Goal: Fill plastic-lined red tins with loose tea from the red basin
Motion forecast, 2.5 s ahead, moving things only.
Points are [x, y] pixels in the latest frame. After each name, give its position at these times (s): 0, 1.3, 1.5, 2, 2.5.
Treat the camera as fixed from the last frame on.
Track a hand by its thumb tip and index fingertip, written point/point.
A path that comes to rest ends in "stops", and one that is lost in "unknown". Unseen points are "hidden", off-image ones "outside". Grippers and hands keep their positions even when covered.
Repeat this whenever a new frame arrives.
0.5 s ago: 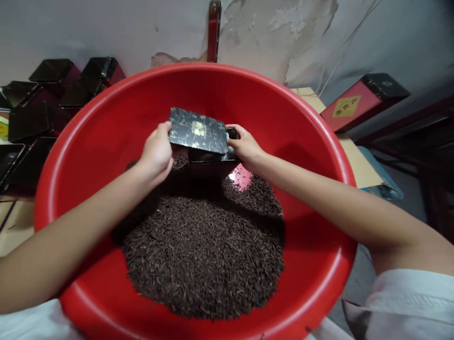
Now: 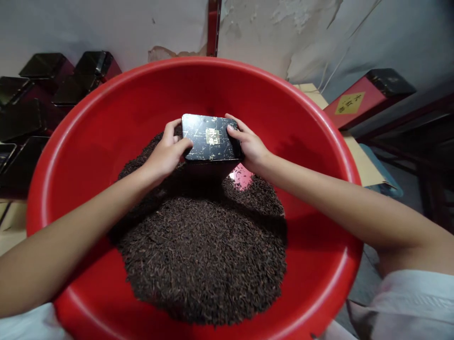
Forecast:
left hand: [191, 141]/[185, 125] [191, 133]/[189, 133] [193, 132]/[196, 133] [198, 123]/[199, 139] [191, 120]/[194, 132]
right hand: [225, 127]/[224, 118] [221, 131]/[225, 126] [222, 129]/[226, 131] [221, 128]/[225, 135] [224, 172]/[216, 126]

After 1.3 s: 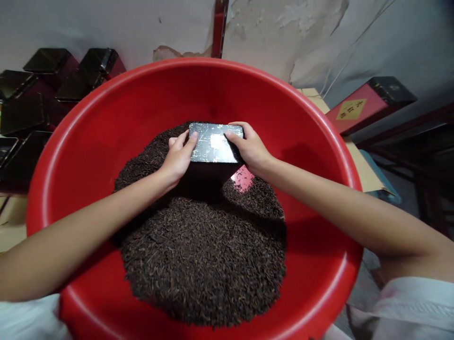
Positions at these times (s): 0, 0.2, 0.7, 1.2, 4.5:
red tea tin: [214, 165] [216, 167] [216, 166] [209, 165] outside
black tin lid with gold emblem: [216, 143] [217, 144] [216, 147] [210, 142] outside
left hand: [194, 132]/[192, 133] [196, 132]/[199, 133] [202, 123]/[202, 139] [195, 120]/[197, 132] [418, 171]/[412, 165]
right hand: [224, 132]/[228, 127] [226, 130]/[229, 132] [225, 129]/[228, 136] [226, 173]/[219, 127] [376, 157]/[375, 158]

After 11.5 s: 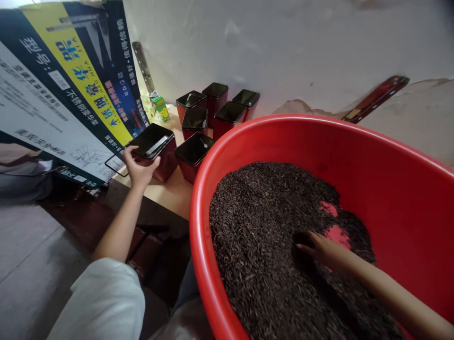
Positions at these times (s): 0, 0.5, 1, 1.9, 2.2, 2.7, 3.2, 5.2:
red tea tin: [156, 154] [126, 163] [276, 192] [327, 207] [320, 208] [329, 209] [320, 206] [314, 206]
black tin lid with gold emblem: [152, 142] [125, 156] [287, 212] [338, 208] [325, 213] [382, 228] [285, 152] [316, 187]
clear plastic liner bag: hidden hidden hidden hidden hidden hidden [321, 201] [311, 221]
left hand: [160, 159]/[138, 149] [153, 202]/[98, 195] [253, 242]/[268, 224] [310, 219]/[313, 202] [301, 224]/[312, 200] [346, 203]/[337, 203] [271, 153]/[263, 151] [302, 219]/[294, 210]
right hand: [298, 243]/[298, 236] [283, 215]/[288, 219] [312, 192]/[297, 201] unknown

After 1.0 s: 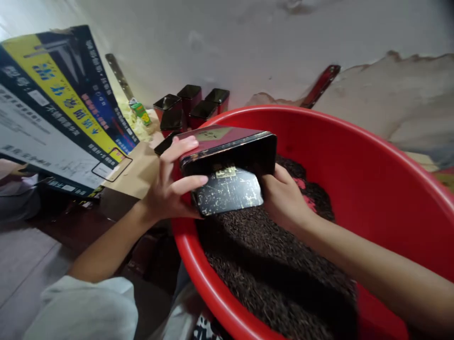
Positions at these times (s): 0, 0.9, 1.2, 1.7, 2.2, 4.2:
red tea tin: [226, 165] [289, 180] [285, 182] [292, 182] [285, 180] [279, 181]
black tin lid with gold emblem: [228, 176] [293, 178] [285, 184] [308, 181] [248, 139] [261, 159]
clear plastic liner bag: hidden hidden hidden hidden [284, 176] [276, 192]
left hand: [214, 205]/[207, 181] [276, 191]/[278, 178] [271, 197]/[277, 176] [289, 170]/[287, 172] [238, 141]/[233, 141] [268, 192]/[263, 186]

